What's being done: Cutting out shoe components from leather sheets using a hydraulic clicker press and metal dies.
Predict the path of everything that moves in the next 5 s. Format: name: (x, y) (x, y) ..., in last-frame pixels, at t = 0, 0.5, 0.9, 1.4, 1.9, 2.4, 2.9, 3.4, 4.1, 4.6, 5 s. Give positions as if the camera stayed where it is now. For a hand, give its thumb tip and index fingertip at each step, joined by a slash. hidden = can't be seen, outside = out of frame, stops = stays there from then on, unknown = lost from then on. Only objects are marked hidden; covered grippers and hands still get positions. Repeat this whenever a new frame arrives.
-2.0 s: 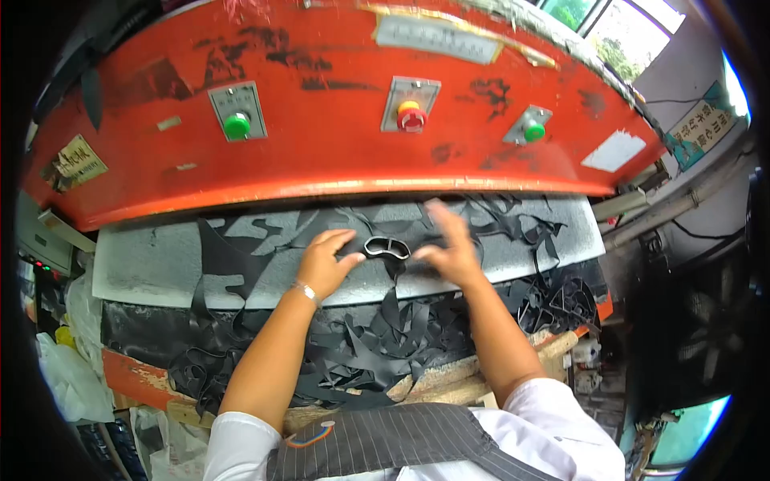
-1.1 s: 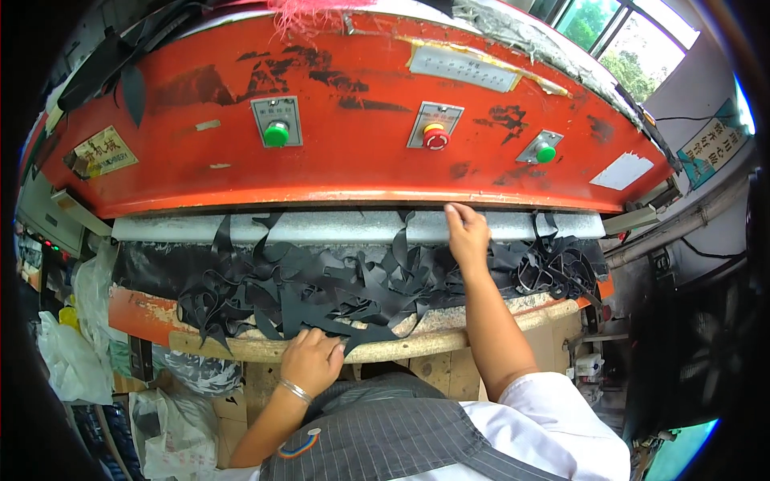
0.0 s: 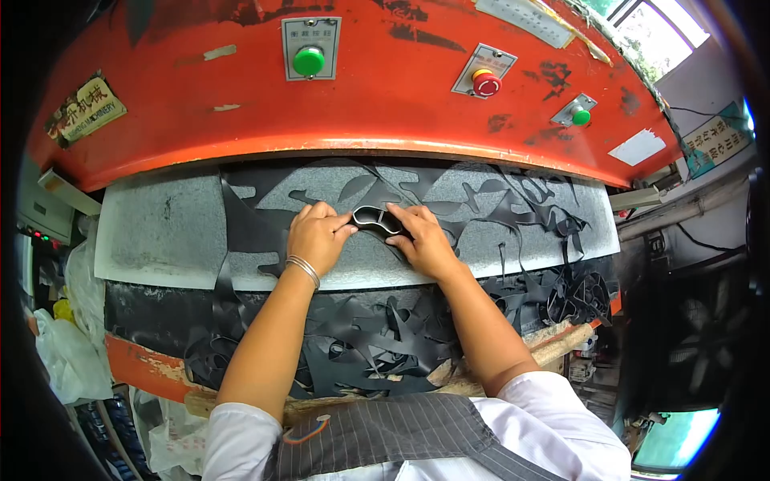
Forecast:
small curved metal die: (377, 220) (404, 241) hidden hidden hidden (371, 231) (272, 246) (273, 250) (272, 248) (271, 247) (284, 255)
sliding press table with white cutting board: (361, 271) (361, 271) (361, 271) (361, 271) (347, 269) (337, 272) (337, 272) (337, 272) (337, 272) (345, 255) (352, 259)
left hand: (353, 230)/(347, 218) (386, 178)/(376, 174) (319, 356)/(309, 360) (344, 344)/(320, 348) (304, 415)/(301, 410) (254, 284)/(254, 276) (266, 258)/(258, 238) (253, 248)/(240, 221) (300, 386)/(286, 388) (291, 419)/(285, 418) (243, 271)/(240, 254)
right hand: (389, 242)/(390, 204) (624, 163)/(635, 162) (630, 214)/(637, 204) (608, 220)/(624, 211) (385, 276)/(410, 244) (388, 234)/(406, 209) (294, 262)/(288, 223) (353, 236)/(380, 184) (645, 225)/(646, 213) (262, 278)/(264, 243) (291, 263)/(270, 240)

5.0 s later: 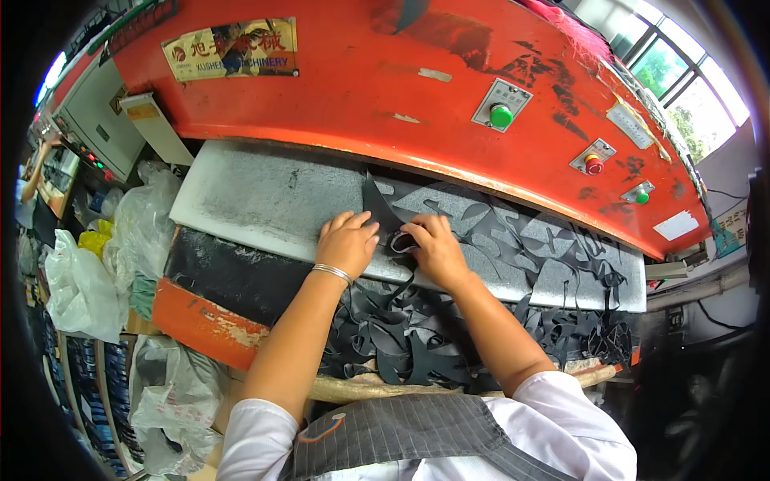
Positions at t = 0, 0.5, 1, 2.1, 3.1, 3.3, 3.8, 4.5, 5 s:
small curved metal die: (403, 242) (384, 220) (383, 215) hidden (401, 279) (439, 330) (428, 332) stops
black leather sheet: (481, 228) (481, 228) (481, 228) (481, 228) (481, 228) (481, 228) (505, 213) (505, 217) (516, 227)
left hand: (379, 242)/(379, 227) (363, 233)/(358, 199) (361, 232)/(359, 197) (398, 370)/(386, 368) (355, 338)/(352, 305) (293, 284)/(295, 272) (357, 139)/(331, 145) (325, 177)/(302, 191) (396, 221)/(378, 200)
right hand: (421, 247)/(413, 222) (399, 230)/(380, 193) (390, 242)/(393, 180) (669, 237)/(673, 231) (413, 293)/(415, 271) (461, 332)/(455, 306) (606, 234)/(612, 246) (613, 262)/(616, 262) (606, 264)/(617, 254)

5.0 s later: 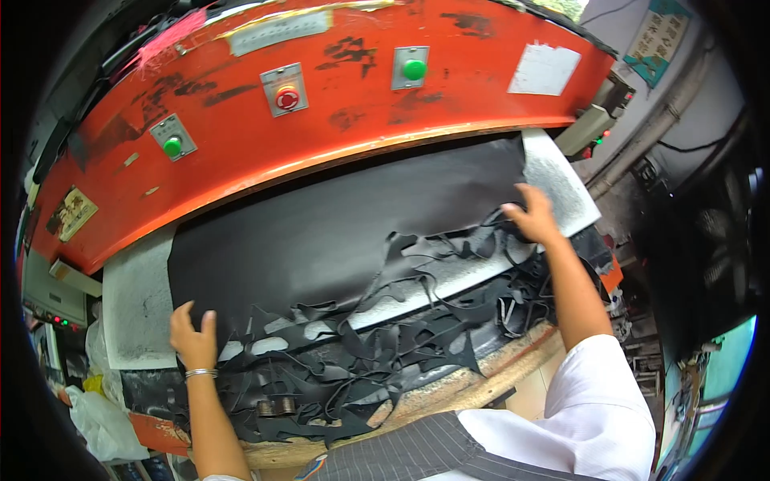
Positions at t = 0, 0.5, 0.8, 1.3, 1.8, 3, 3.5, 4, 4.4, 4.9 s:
large arch-shaped metal die: hidden (586, 271) (577, 272) (601, 270) hidden (233, 299) (234, 298) (224, 311) stops
black leather sheet: (349, 240) (362, 223) (362, 223) (362, 223) (344, 244) (330, 257) stops
sliding press table with white cutting board: (361, 307) (361, 307) (361, 307) (361, 307) (361, 307) (361, 307) (361, 307) (361, 307) (361, 307) (337, 283)
left hand: (209, 315)/(189, 304) (276, 424)/(265, 403) (406, 327)/(405, 291) (492, 361)/(500, 325) (246, 311)/(237, 295) (203, 296)/(180, 271) (197, 299)/(179, 273) (181, 309)/(169, 290) (211, 287)/(215, 298) (264, 449)/(261, 449)
right hand: (505, 209)/(519, 186) (559, 293)/(562, 274) (564, 289)/(573, 275) (626, 267)/(633, 245) unknown

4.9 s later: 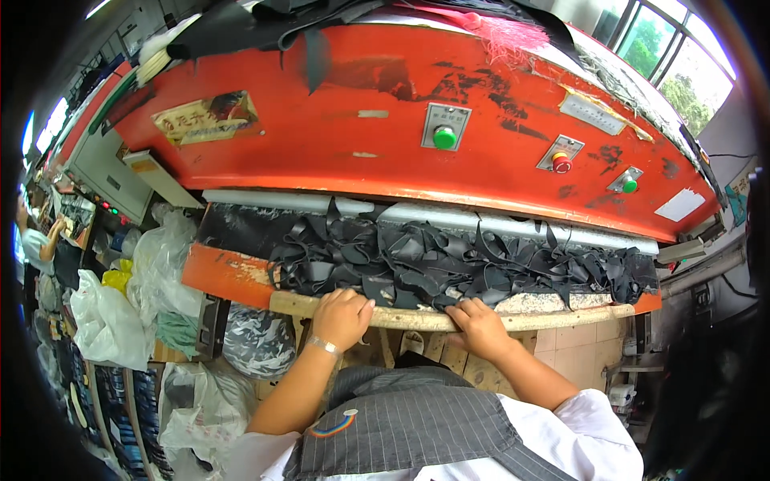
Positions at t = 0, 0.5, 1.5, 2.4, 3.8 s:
large arch-shaped metal die: (398, 174) (398, 174) (398, 174) (387, 177) (496, 234)
sliding press table with white cutting board: (427, 234) (411, 230) (439, 215) stops
left hand: (371, 304)/(362, 308) (383, 315)/(374, 320) (316, 330)/(309, 329) (315, 314)/(309, 320) (314, 207)/(335, 221)
right hand: (449, 341)/(451, 310) (457, 331)/(456, 308) (210, 249)/(211, 234) (407, 199)/(408, 166) (516, 196)/(526, 193)

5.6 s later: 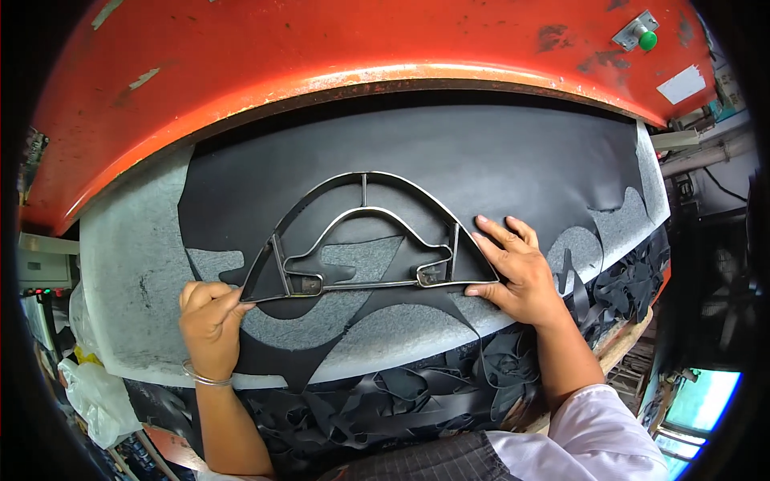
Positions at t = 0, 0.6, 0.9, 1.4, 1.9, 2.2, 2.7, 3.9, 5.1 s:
large arch-shaped metal die: (366, 240) (371, 244) (364, 293) (364, 293) (364, 293) (364, 293) (341, 288) (538, 194) (539, 223)
sliding press table with white cutting board: (385, 343) (385, 343) (385, 343) (385, 343) (411, 327) (396, 326) (391, 233) stops
left hand: (252, 306)/(244, 292) (256, 305)/(248, 294) (251, 325)/(236, 307) outside (378, 475)/(375, 472) (378, 480)/(371, 473) (227, 461)/(232, 431) (263, 441)/(228, 414) (467, 265)/(449, 248)
right hand: (469, 298)/(473, 238) (469, 297)/(475, 244) (526, 298)/(563, 244) (742, 208)/(748, 191) (449, 456)/(445, 446) (451, 464)/(449, 438) (423, 307)/(417, 246) (550, 264)/(551, 249) (616, 221)/(633, 178)

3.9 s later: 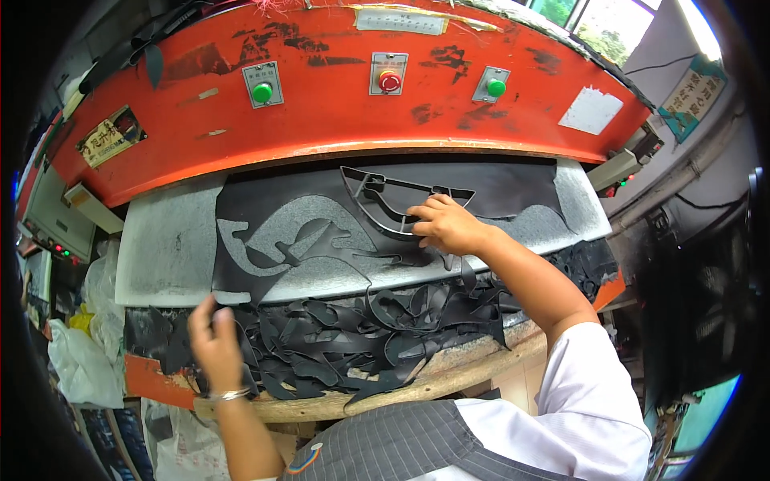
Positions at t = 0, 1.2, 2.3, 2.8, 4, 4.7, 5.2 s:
large arch-shaped metal die: (403, 202) (410, 221) hidden (406, 216) (437, 206) (433, 188) (440, 187)
sliding press table with white cutting board: (367, 277) (367, 277) (386, 276) (393, 271) stops
left hand: (226, 313)/(212, 298) (359, 239)/(351, 231) (440, 391)/(423, 384) (407, 322)/(404, 313) (226, 337)/(214, 332) (370, 223)/(364, 216) (367, 225)/(362, 220)
right hand: (422, 248)/(419, 237) (467, 214)/(482, 186) (456, 387)/(452, 370) (419, 252)/(402, 205) (472, 192)/(483, 192) (470, 192)/(471, 184) (485, 217)/(486, 188)

